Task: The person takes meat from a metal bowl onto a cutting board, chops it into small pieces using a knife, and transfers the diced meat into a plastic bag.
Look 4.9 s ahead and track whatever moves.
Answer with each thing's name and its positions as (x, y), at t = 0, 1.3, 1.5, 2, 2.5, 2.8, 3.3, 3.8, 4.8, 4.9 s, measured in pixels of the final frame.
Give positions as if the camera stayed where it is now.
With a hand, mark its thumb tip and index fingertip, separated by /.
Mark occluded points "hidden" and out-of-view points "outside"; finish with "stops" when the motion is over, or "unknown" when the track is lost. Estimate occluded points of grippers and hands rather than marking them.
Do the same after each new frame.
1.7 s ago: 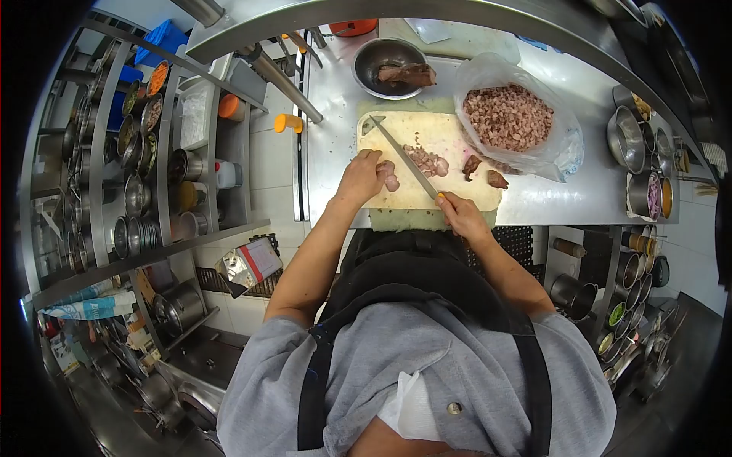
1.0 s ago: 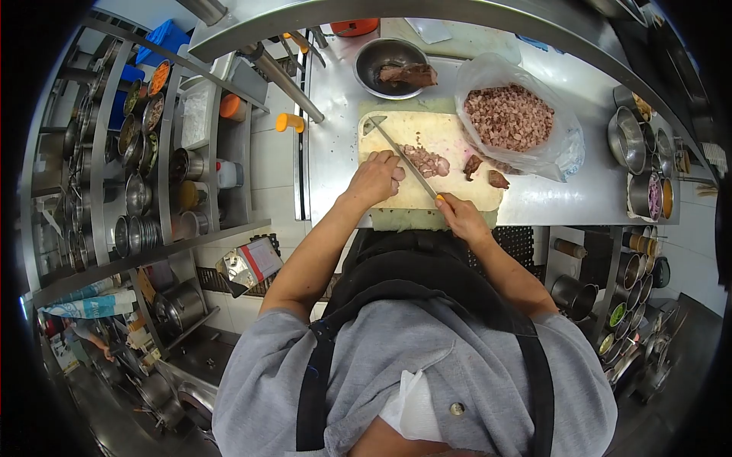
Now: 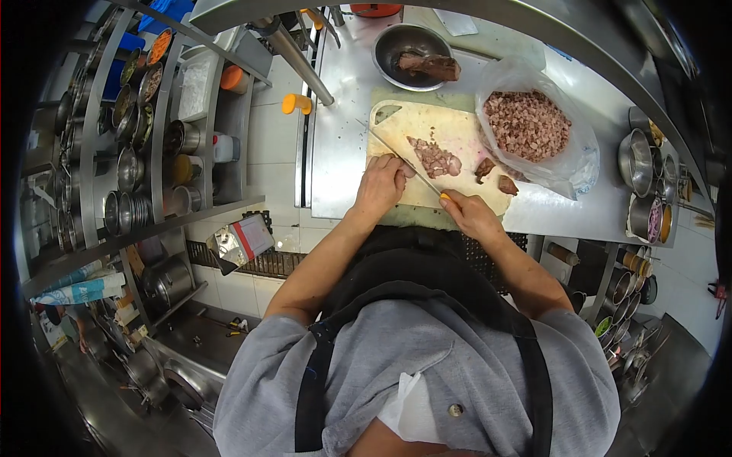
long knife with orange handle: (406, 162) (406, 162) (403, 162) (386, 149) (399, 149) (401, 151) (380, 160) (382, 161) (445, 157) (441, 157)
pink meat slices: (405, 170) (406, 167) (405, 166) (404, 168) (401, 171) (401, 171) (401, 172) (400, 173) (417, 157) (417, 158)
left hand: (400, 173)/(404, 167) (397, 172)/(399, 170) (397, 170)/(399, 167) (395, 172)/(397, 170) (392, 189)/(404, 178) (392, 190)/(399, 175) (391, 187)/(391, 179) (389, 186)/(389, 180) (407, 176)/(419, 153) (405, 175)/(415, 155)
right hand: (443, 201)/(444, 198) (439, 199)/(439, 199) (438, 198)/(439, 199) (417, 187)/(419, 184) (432, 192)/(432, 186) (434, 195)/(434, 188) (413, 193)/(415, 188) (415, 196)/(415, 189) (466, 209)/(466, 203) (464, 211)/(464, 205)

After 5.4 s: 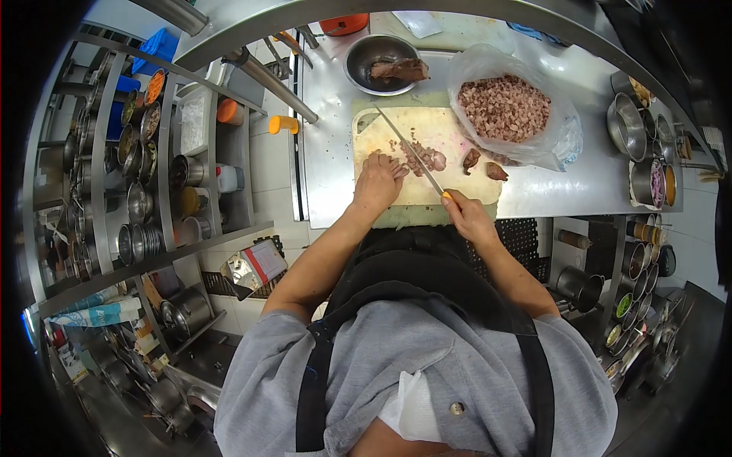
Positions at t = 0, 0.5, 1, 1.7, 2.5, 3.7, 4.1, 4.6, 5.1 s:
long knife with orange handle: (416, 158) (403, 167) (393, 152) (389, 163) (381, 162) (373, 166) (372, 162) (381, 160) (390, 190)
pink meat slices: (399, 165) (395, 170) (388, 166) (392, 169) (389, 171) (384, 171) (386, 169) hidden hidden
left hand: (399, 177)/(386, 159) (391, 174)/(393, 165) (389, 170)/(378, 154) (386, 175)/(385, 162) (384, 179)/(382, 167) (376, 183)/(374, 174) (373, 185)/(371, 175) (379, 182)/(380, 177) (385, 165)/(385, 151)
right hand: (445, 199)/(446, 194) (434, 205)/(436, 200) (419, 187)/(421, 183) (422, 196)/(424, 193) (414, 194)/(415, 191) (409, 197)/(413, 196) (407, 195)/(411, 193) (414, 195)/(415, 189) (408, 215)/(411, 202)

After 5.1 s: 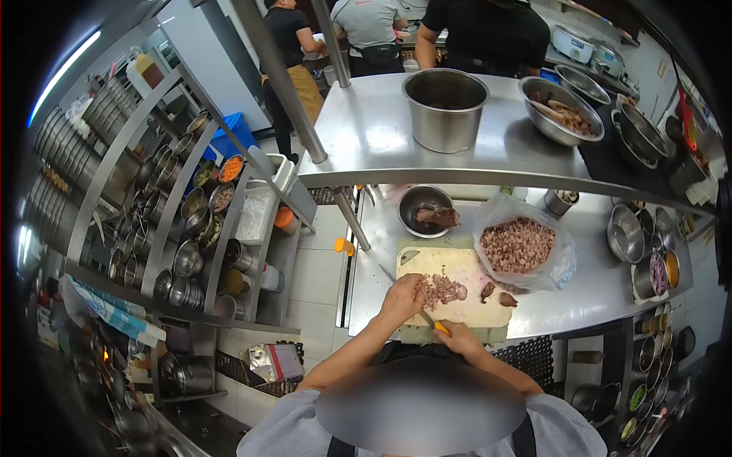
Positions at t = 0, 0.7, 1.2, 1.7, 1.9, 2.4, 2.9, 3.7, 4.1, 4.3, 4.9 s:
long knife with orange handle: (421, 311) (436, 289) (440, 297) (445, 303) (454, 287) (436, 297) (426, 297) (424, 298) (411, 288) (415, 292) (418, 295)
dark elongated meat chunk: (487, 291) (487, 291) (475, 284) (418, 296) (421, 294) (418, 297) (420, 303) stops
small pile of diced meat: (443, 291) (452, 280) (461, 282) (461, 282) (455, 285) (449, 285) stops
left hand: (420, 289)/(421, 278) (476, 289)/(475, 283) (475, 290)/(476, 280) (421, 299)/(421, 287) (426, 302)/(421, 287) (413, 298)/(413, 287) (411, 301)/(410, 296) (415, 304)/(415, 300) stops
right hand: (433, 330)/(436, 322) (454, 329)/(458, 322) (454, 330)/(459, 325) (456, 325)/(458, 316) (466, 323)/(469, 315) (455, 329)/(457, 325) (450, 326)/(452, 324) (450, 322)/(452, 325) (434, 313)/(437, 313) (440, 317)/(443, 319) (440, 320)/(442, 320)

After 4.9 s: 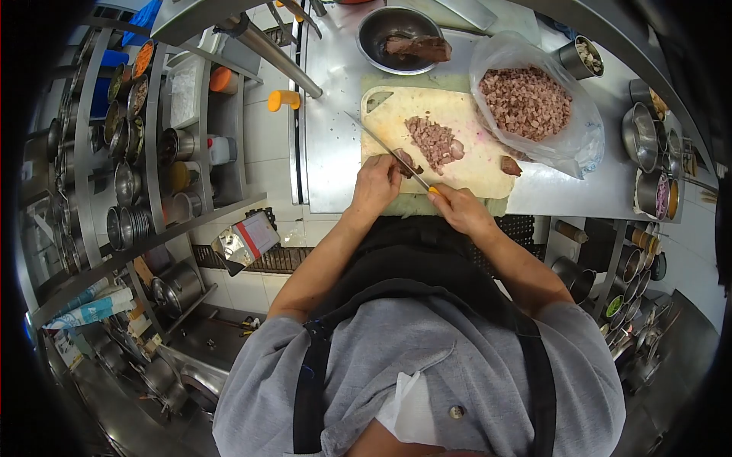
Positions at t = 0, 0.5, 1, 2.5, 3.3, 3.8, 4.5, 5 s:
long knife with orange handle: (396, 157) (389, 145) (402, 162) (393, 153) (381, 151) (387, 155) (416, 138) (421, 149)
left hand: (395, 167)/(394, 165) (393, 168)/(392, 164) (393, 169)/(392, 165) (385, 169)/(383, 162) (385, 168)/(386, 166) (384, 168)/(384, 167) (401, 163)/(411, 159) (401, 150)/(400, 141)
right hand: (429, 195)/(430, 191) (424, 187)/(425, 185) (436, 202)/(438, 199) (429, 194)/(429, 190) (416, 185)/(418, 183) (424, 190)/(426, 190) (447, 186)/(447, 178) (447, 194)/(448, 186)

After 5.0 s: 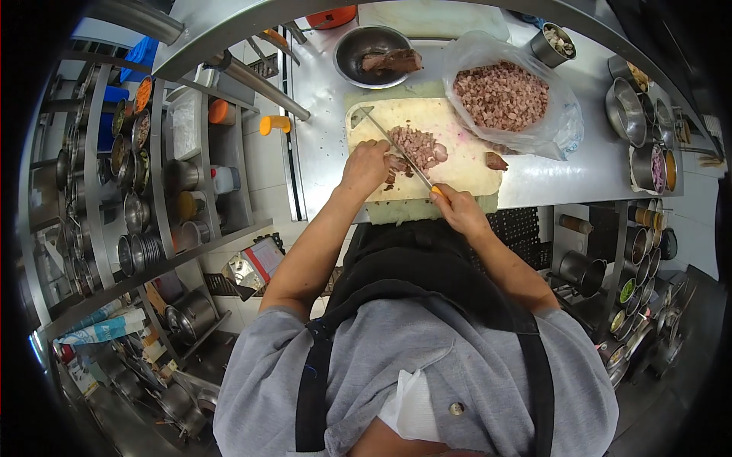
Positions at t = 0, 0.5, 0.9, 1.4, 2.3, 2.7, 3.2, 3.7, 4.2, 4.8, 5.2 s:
long knife with orange handle: (404, 155) (401, 163) (394, 166) (382, 150) (392, 160) (366, 178) (389, 177) (382, 165) (362, 162) (362, 168) (397, 152)
dark elongated meat chunk: (395, 167) (390, 173) (388, 171) (390, 169) (389, 163) (389, 163) (415, 169) (385, 170) stops
left hand: (386, 159)/(384, 151) (383, 175)/(383, 162) (384, 172)/(384, 166) (383, 170)/(382, 163) (372, 150)/(373, 142) (444, 152)/(444, 146) (409, 157)/(407, 150) (374, 193)/(382, 186) (371, 187)/(370, 180) (373, 187)/(371, 181) (378, 186)/(383, 167)
right hand: (433, 195)/(435, 188) (433, 201)/(434, 194) (430, 202)/(432, 196) (416, 187)/(417, 183) (422, 192)/(422, 187) (410, 210)/(411, 203) (419, 199)/(419, 195) (417, 199)/(418, 193) (400, 192)/(403, 188) (397, 197)/(397, 190) (428, 194)/(430, 188)

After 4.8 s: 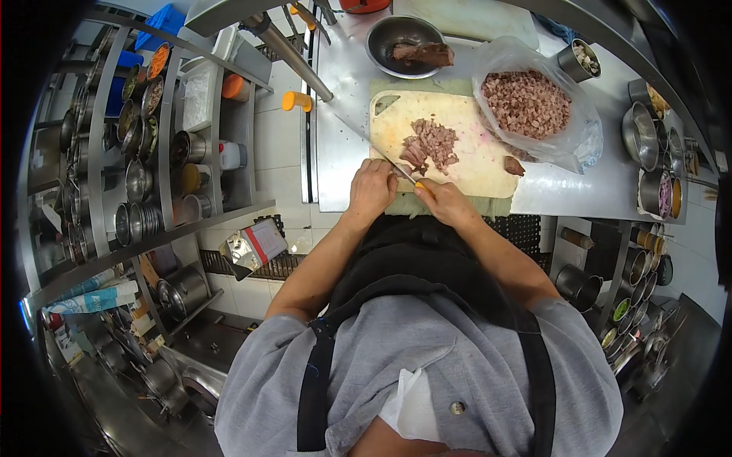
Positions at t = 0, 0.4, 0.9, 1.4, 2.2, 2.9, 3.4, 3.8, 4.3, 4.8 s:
long knife with orange handle: (383, 155) (421, 144) (449, 143) (445, 143) (437, 146) (422, 147) (416, 135) (408, 130) (398, 130) (404, 144)
dark elongated meat chunk: (409, 161) (415, 162) (423, 165) (424, 164) (423, 155) (422, 150) (425, 151) (423, 153) (417, 156) (413, 156)
left hand: (392, 177)/(391, 170) (397, 175)/(404, 157) (405, 172)/(422, 148) (413, 174)/(419, 153) (422, 166)/(411, 139) (418, 157)/(412, 149) (414, 157)/(412, 148) (414, 158)/(410, 151) (407, 157)/(406, 150) (404, 160)/(402, 152)
right hand: (416, 189)/(417, 182) (449, 189)/(449, 183) (469, 193)/(470, 189) (467, 191)/(467, 187) (462, 193)/(464, 186) (450, 189)/(451, 182) (442, 178)/(443, 174) (433, 168)/(435, 164) (427, 168)/(430, 164) (435, 178)/(437, 177)

